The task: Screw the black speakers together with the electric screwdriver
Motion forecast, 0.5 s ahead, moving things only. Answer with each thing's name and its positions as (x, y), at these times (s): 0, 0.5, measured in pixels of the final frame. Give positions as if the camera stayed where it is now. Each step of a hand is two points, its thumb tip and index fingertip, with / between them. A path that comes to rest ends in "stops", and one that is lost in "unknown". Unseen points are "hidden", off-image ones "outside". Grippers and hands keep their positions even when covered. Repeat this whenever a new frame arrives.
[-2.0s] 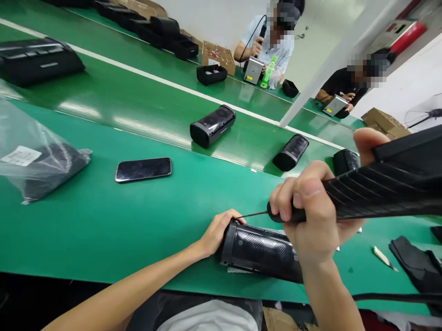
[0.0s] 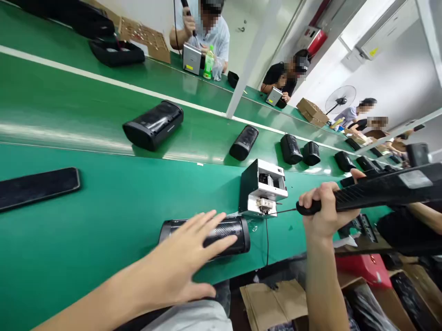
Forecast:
black electric screwdriver: (376, 191) (348, 195)
left hand: (206, 283)/(229, 234) (215, 248)/(233, 217)
right hand: (320, 182)/(343, 176) (303, 196)/(320, 186)

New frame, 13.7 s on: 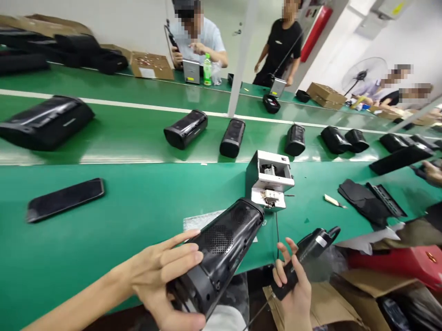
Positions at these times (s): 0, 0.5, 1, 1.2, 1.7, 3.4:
black electric screwdriver: hidden (275, 243) (290, 243) (362, 260) (349, 257) (359, 218)
black speaker with mesh grille: (218, 253) (207, 233) (211, 231) (212, 235) (211, 237) (210, 237)
left hand: (183, 308)/(191, 280) (164, 249)/(180, 255) (220, 248)/(231, 208) (227, 244)/(235, 207) (227, 242)/(226, 212) (225, 249)/(230, 208)

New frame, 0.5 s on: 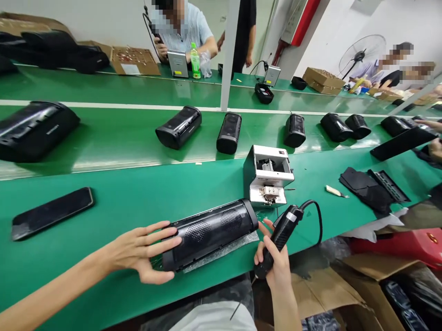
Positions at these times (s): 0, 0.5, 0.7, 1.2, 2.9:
black electric screwdriver: (278, 241) (294, 242) (374, 262) (360, 261) (372, 221)
left hand: (164, 256)/(180, 262) (221, 251)/(230, 209) (227, 247)/(234, 207) (228, 245)/(226, 213) (225, 252)/(229, 208)
right hand: (265, 235)/(267, 221) (286, 237)/(288, 223) (359, 255)/(365, 225) (357, 258)/(378, 229) (439, 202)/(402, 216)

